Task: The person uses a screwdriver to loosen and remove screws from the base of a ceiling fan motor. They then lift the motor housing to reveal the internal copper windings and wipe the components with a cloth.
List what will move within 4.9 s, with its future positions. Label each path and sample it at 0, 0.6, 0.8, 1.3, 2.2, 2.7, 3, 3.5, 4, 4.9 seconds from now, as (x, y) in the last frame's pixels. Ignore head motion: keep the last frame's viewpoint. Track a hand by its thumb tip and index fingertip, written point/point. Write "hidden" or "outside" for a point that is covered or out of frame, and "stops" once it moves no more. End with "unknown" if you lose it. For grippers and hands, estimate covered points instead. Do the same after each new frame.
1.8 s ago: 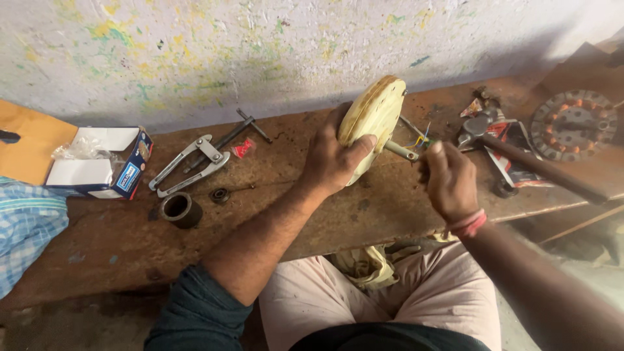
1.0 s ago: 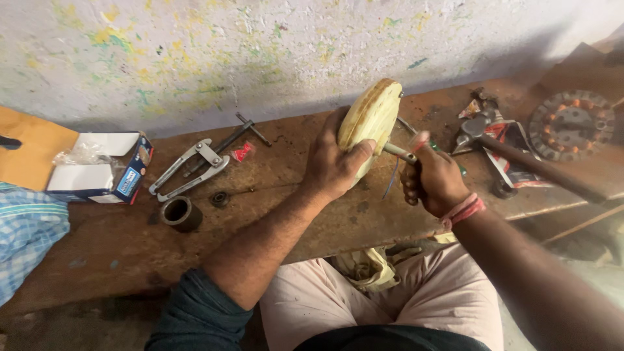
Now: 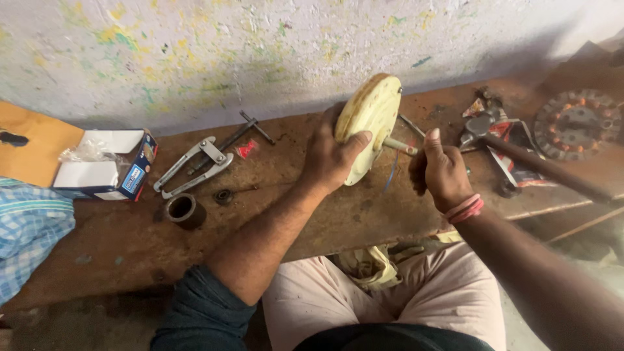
cream ceiling fan motor: (370, 126) (351, 124) stops
left hand: (365, 134)/(353, 105) (344, 121)/(336, 103) stops
right hand: (431, 132)/(416, 166) (393, 145)/(400, 125) (393, 137)/(398, 123) (420, 100)/(412, 141) (396, 118)/(403, 153) (397, 150)/(401, 127) (392, 138)/(403, 130) (413, 124)/(417, 137) (390, 139)/(398, 126) (393, 141)/(397, 122)

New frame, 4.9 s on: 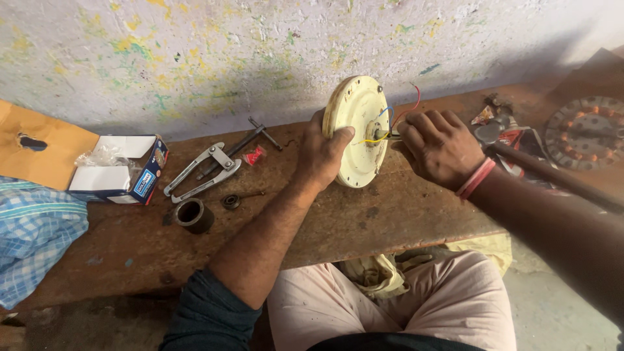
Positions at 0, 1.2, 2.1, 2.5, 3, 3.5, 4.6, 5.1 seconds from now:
cream ceiling fan motor: (358, 131) (361, 132) (360, 138) (366, 156) (362, 157) (377, 175) stops
green-handled screwdriver: (410, 126) (410, 126) (410, 126) (445, 159) (457, 140) (440, 102) (397, 94) (392, 90)
left hand: (350, 129)/(343, 108) (354, 134)/(345, 111) (338, 128)/(341, 127) (329, 136)/(332, 136) (352, 135)/(342, 115) (361, 154)/(358, 135) (375, 148)/(371, 123) (361, 157)/(339, 142)
right hand: (397, 147)/(402, 128) (399, 132)/(405, 163) (432, 146)/(443, 133) (465, 166)/(470, 160) (473, 142)/(479, 137) (457, 92)/(458, 73) (410, 83)/(396, 68) (401, 26)/(396, 46)

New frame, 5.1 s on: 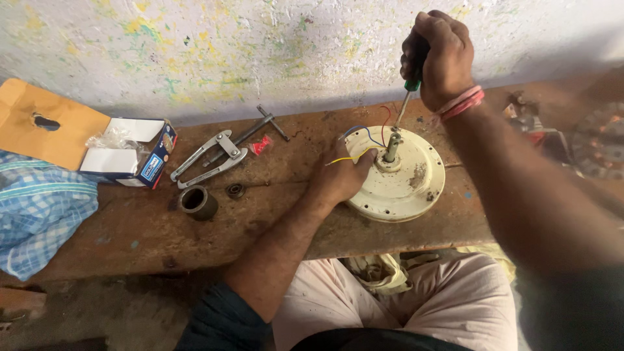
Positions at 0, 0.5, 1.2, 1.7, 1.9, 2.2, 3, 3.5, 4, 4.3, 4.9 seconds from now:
green-handled screwdriver: (410, 86) (406, 81) (406, 87) (433, 94) (413, 91) (389, 81) (384, 84) (376, 80) (368, 84) (375, 85) (428, 67)
left hand: (373, 154)/(350, 137) (371, 156)/(353, 140) (371, 166)/(342, 155) (362, 166)/(344, 147) (372, 149)/(360, 115) (373, 146)/(375, 117) (378, 145)/(372, 121) (392, 147)/(368, 131) (389, 146)/(368, 133) (395, 147)/(370, 129) (375, 144)/(361, 125)
right hand: (425, 17)/(418, 39) (414, 22)/(419, 47) (441, 9)/(424, 41) (492, 17)/(461, 42) (452, 11)/(431, 42) (415, 9)/(402, 36) (419, 12)/(399, 41) (394, 3)/(388, 42) (372, 22)/(392, 50) (382, 15)/(390, 52) outside/(467, 27)

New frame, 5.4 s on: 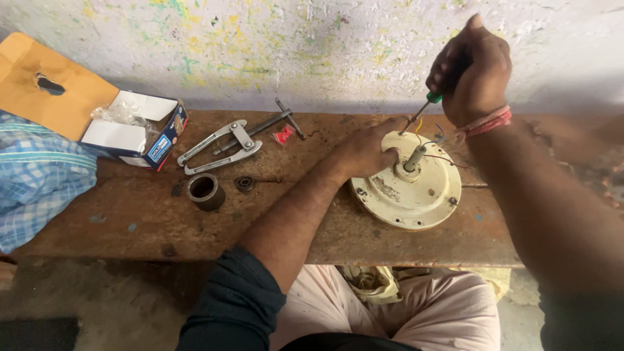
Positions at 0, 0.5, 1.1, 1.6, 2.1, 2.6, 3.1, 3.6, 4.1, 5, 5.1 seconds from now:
green-handled screwdriver: (435, 95) (428, 97) (427, 100) (423, 86) (420, 89) (424, 83) (422, 91) (448, 94) (468, 175) (515, 209) (516, 210)
left hand: (394, 156)/(402, 118) (398, 155)/(402, 121) (396, 155)/(398, 122) (411, 156)/(373, 139) (407, 156)/(380, 141) (405, 154)/(396, 128) (407, 155)/(399, 129) (407, 150)/(386, 120) (419, 148)/(423, 132) (411, 171)/(421, 134) (409, 165)/(421, 137)
right hand: (483, 16)/(462, 58) (453, 47)/(428, 63) (479, 15)/(449, 70) (464, 5)/(438, 36) (430, 8)/(439, 47) outside/(437, 33) (441, 27)/(455, 59) (479, 10)/(462, 44) (449, 175)/(454, 171) (458, 170)/(469, 174) (458, 169)/(469, 175)

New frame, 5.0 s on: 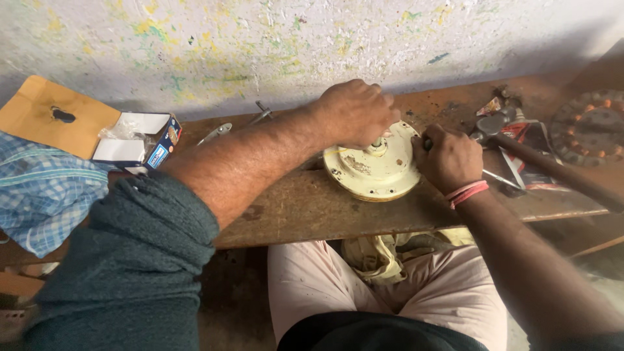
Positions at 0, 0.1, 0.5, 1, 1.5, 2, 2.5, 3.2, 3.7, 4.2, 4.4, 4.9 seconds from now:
green-handled screwdriver: (473, 168) (474, 168) (473, 166) (475, 167) (476, 167) (444, 111) (375, 67) (369, 67) (367, 69) (376, 65) (359, 68) (361, 63)
left hand: (371, 147)/(375, 112) (370, 142)/(376, 115) (376, 129)/(363, 130) (373, 143)/(379, 122) (409, 117)/(369, 129) (352, 119)/(341, 125) (363, 137)/(358, 96) (362, 136)/(361, 111) (366, 136)/(356, 116) (365, 133)/(357, 122) stops
right hand: (416, 140)/(428, 142) (416, 140)/(428, 144) (413, 140)/(428, 144) (413, 139)/(428, 145) (413, 140)/(428, 145) (428, 110)/(436, 99) (373, 43)/(375, 28) (363, 42)/(383, 22) (361, 51)/(370, 32) (381, 44)/(389, 33) (348, 57)/(361, 54) (351, 47)/(356, 44)

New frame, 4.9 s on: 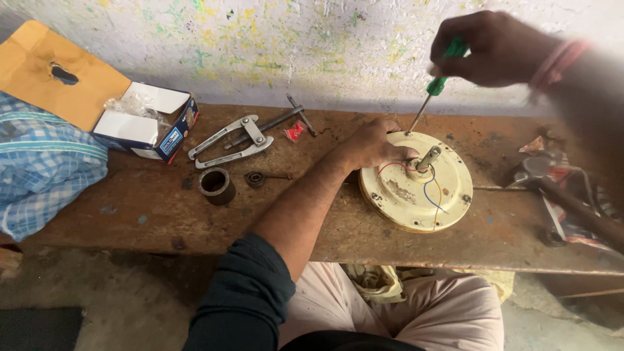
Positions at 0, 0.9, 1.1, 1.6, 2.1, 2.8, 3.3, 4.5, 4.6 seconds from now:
green-handled screwdriver: (437, 85) (442, 90) (435, 96) (434, 92) (433, 93) (463, 104) (456, 105) (457, 91) (456, 92)
left hand: (416, 157)/(400, 141) (415, 158)/(405, 130) (414, 159)/(403, 130) (415, 159)/(404, 134) (415, 159)/(395, 134) (416, 157)/(423, 128) (412, 160)/(423, 127) (424, 160)/(400, 141) (423, 160)/(398, 143)
right hand: (433, 65)/(435, 62) outside/(466, 40) (473, 6)/(465, 66) (423, 80)/(451, 76) (433, 78)/(440, 72) (478, 98)/(476, 88) (467, 98)/(475, 84) (492, 3)/(477, 35) outside/(487, 43)

